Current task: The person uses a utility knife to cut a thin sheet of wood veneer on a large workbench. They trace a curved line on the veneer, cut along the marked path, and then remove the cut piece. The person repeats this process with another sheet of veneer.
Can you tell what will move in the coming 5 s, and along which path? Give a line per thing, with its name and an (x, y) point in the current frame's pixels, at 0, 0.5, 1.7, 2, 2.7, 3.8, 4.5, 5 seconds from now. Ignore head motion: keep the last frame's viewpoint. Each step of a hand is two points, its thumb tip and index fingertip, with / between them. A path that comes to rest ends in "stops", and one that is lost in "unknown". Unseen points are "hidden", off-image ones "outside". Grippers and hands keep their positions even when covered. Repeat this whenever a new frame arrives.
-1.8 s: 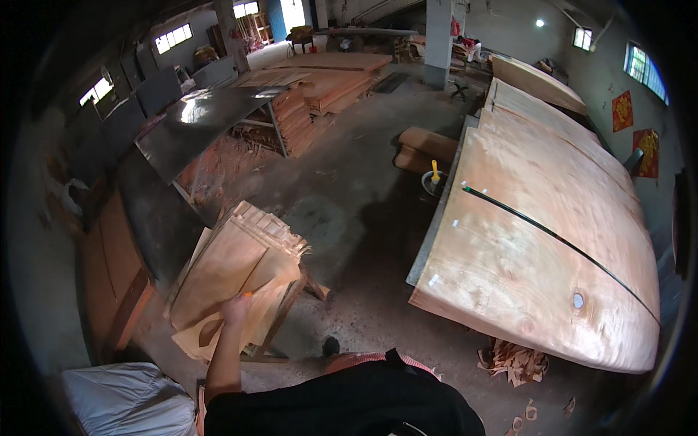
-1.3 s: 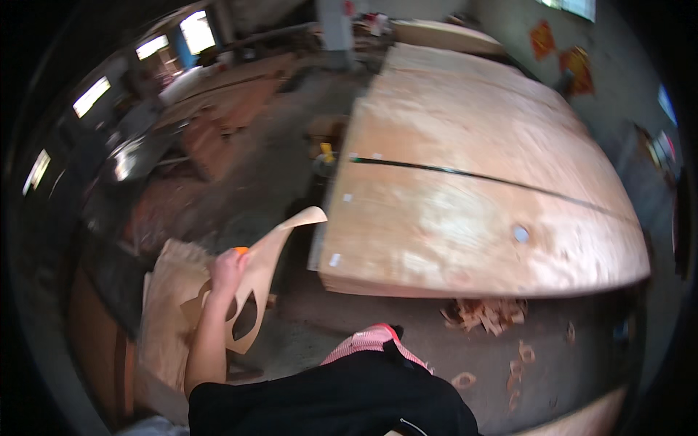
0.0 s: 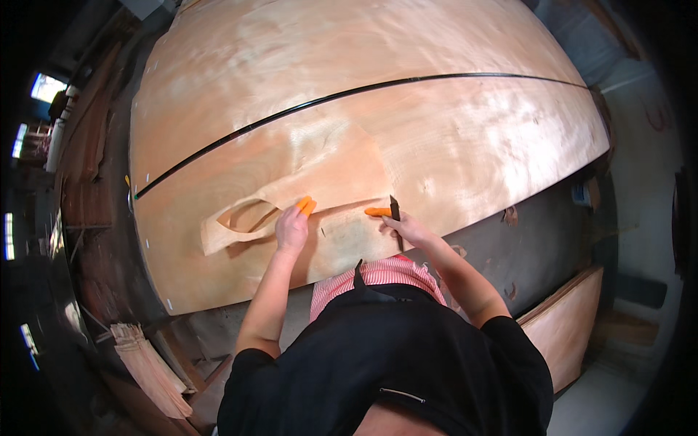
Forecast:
thin veneer sheet with leaf-shaped cutouts: (305, 191) (292, 185) stops
black utility knife: (396, 218) (361, 160) (376, 202) (368, 213) (341, 215) (337, 167) (383, 203) (406, 181)
left hand: (306, 215)/(312, 204) (272, 199)/(272, 203) (304, 216)/(292, 196) (299, 205)/(284, 188) (304, 203)/(284, 189) (308, 203)/(288, 188) (310, 203)/(308, 185) (310, 203)/(307, 185)
right hand: (385, 217)/(376, 216) (346, 154)/(339, 155) (362, 194)/(362, 198) (360, 214)/(361, 214) (359, 222)/(348, 218) (351, 163)/(347, 162) (389, 215)/(388, 204) (397, 173)/(393, 172)

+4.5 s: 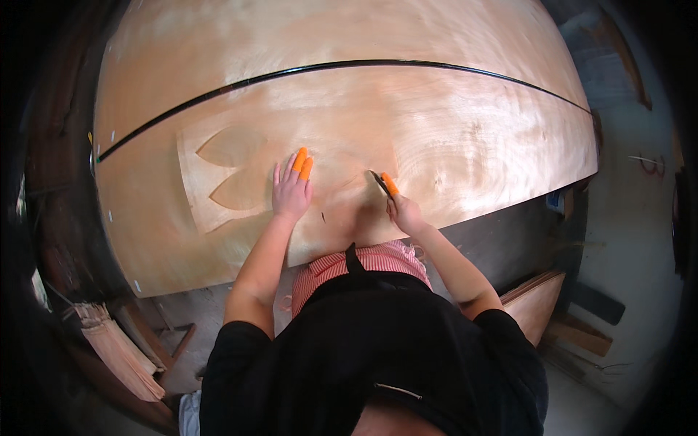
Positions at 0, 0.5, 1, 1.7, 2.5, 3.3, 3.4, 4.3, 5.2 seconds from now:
thin veneer sheet with leaf-shaped cutouts: (289, 158) (289, 158) (283, 150) (281, 141) outside (314, 13) stops
black utility knife: (385, 189) (416, 171) (403, 151) (390, 171) (586, 227) (677, 201) (674, 207) (660, 202) (480, 204)
white paper tape strip: hidden hidden hidden hidden hidden (662, 158) (662, 158) (649, 184) (461, 202)
left hand: (308, 182)/(309, 160) (309, 181)/(309, 160) (309, 180)/(307, 158) (286, 172)/(274, 151) (311, 76)/(300, 41) (324, 230)/(325, 209) (324, 230)/(326, 209) (338, 227)/(342, 208) (361, 202)/(359, 171)
right hand: (390, 203)/(390, 191) (409, 162)/(403, 158) (388, 156)/(389, 158) (373, 171)/(374, 166) (597, 221)/(595, 215) unknown

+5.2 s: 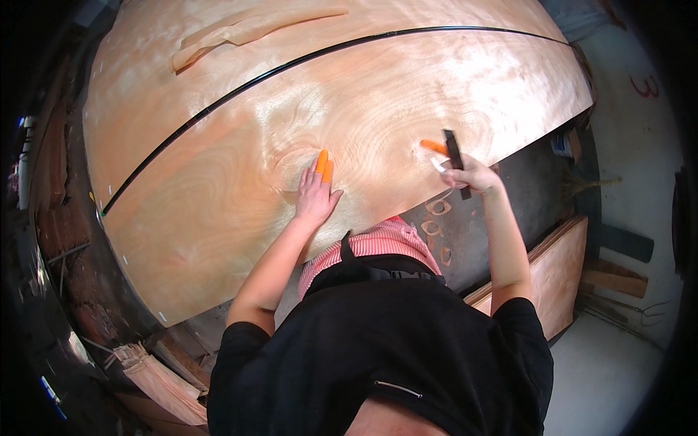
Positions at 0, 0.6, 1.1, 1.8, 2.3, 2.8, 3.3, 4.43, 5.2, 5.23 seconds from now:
black utility knife: (457, 163) (346, 148) (365, 169) (323, 137) (313, 145) (332, 133) (349, 194) hidden (354, 196) (357, 198)
white paper tape strip: (438, 166) (352, 181) (349, 170) (315, 152) (307, 156) (328, 143) (333, 192) hidden hidden hidden
left hand: (340, 191)/(329, 162) (342, 189)/(328, 163) (347, 189)/(337, 161) (314, 190)/(295, 168) (302, 178)/(296, 165) (298, 172)/(295, 165) (330, 208)/(318, 188) (290, 200)/(277, 184) (293, 223)/(290, 193) (294, 222)/(290, 191)
right hand: (447, 175)/(451, 177) (341, 159)/(346, 157) (361, 183)/(364, 183) (317, 150)/(315, 154) (310, 159)/(313, 163) (340, 145)/(344, 145) (336, 194)/(336, 200) (290, 182)/(291, 168) (349, 208)/(348, 205) (350, 210)/(349, 206)

